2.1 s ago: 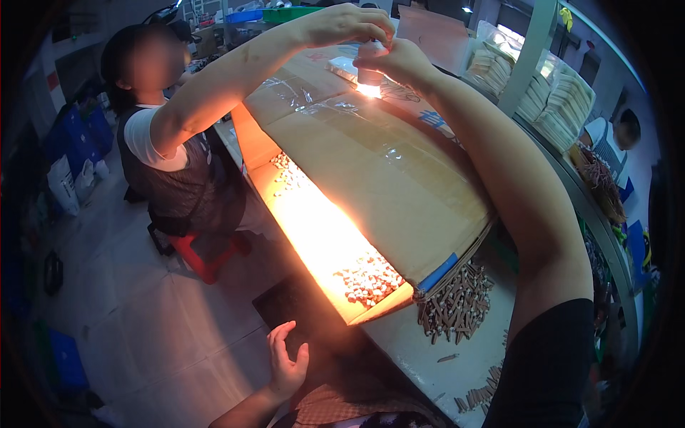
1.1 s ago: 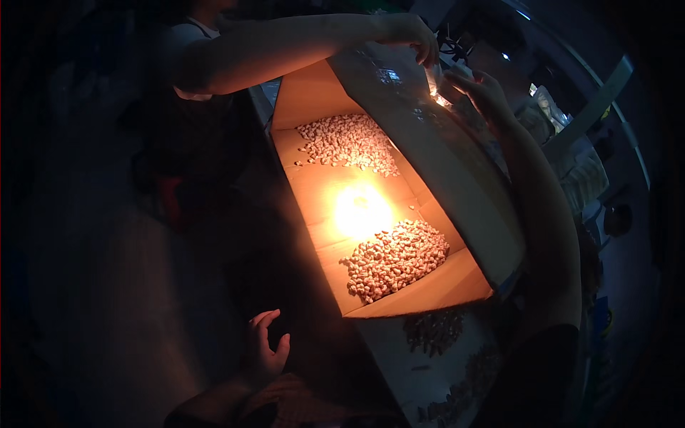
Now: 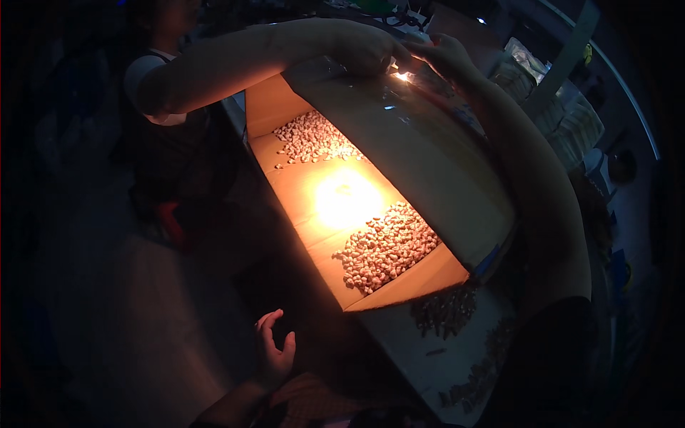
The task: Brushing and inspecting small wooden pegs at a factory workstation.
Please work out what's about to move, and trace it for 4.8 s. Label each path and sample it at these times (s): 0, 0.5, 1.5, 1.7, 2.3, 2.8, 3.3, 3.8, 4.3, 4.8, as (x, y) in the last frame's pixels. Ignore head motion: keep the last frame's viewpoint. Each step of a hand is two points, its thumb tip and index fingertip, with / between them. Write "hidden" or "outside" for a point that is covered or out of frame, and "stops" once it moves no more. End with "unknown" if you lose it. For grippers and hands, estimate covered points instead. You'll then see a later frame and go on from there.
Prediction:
white lamp socket with heat bulb: (412, 59) (409, 58) (400, 55) (401, 57) (399, 53) (401, 50) (396, 48) (400, 50) (402, 56) (404, 59)
small white and green carton: (387, 59) (387, 59) (374, 62) (376, 64) (377, 49) (372, 58) (346, 42) (358, 51) (381, 59) (380, 58)
left hand: (292, 335)/(278, 315) (291, 336)/(278, 316) (363, 52)/(372, 42) (372, 63)/(376, 60) (390, 37)/(386, 30) (409, 35)/(401, 28) (356, 25)/(344, 34) (375, 51)/(370, 38) (411, 64)/(417, 50) (230, 297)/(224, 276)

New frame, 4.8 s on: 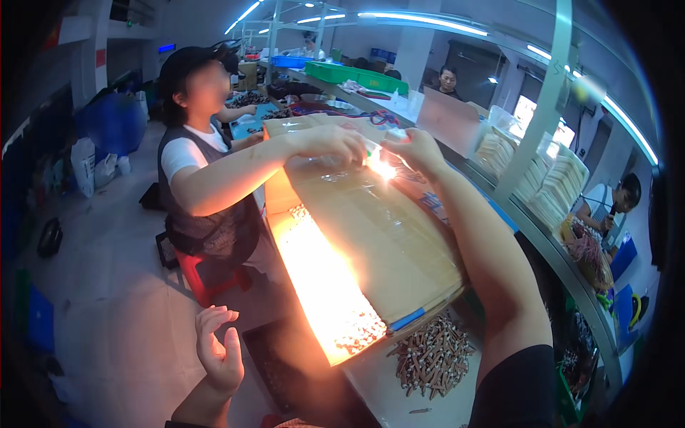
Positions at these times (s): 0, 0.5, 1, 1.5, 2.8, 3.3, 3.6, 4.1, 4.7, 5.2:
white lamp socket with heat bulb: (393, 148) (395, 150) (395, 146) (396, 148) (406, 162) stops
left hand: (232, 333)/(229, 317) (234, 338)/(231, 323) (231, 339)/(228, 324) (228, 343)/(226, 328) (244, 409)/(234, 317) unknown

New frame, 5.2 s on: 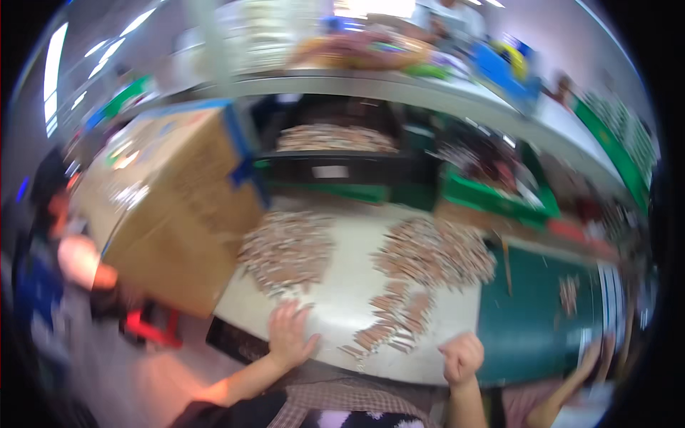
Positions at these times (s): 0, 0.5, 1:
left hand: (322, 334)/(310, 307) (335, 334)/(324, 305) (336, 342)/(326, 310)
right hand: (450, 349)/(449, 349) (441, 350)/(443, 348) (416, 341)/(417, 339)

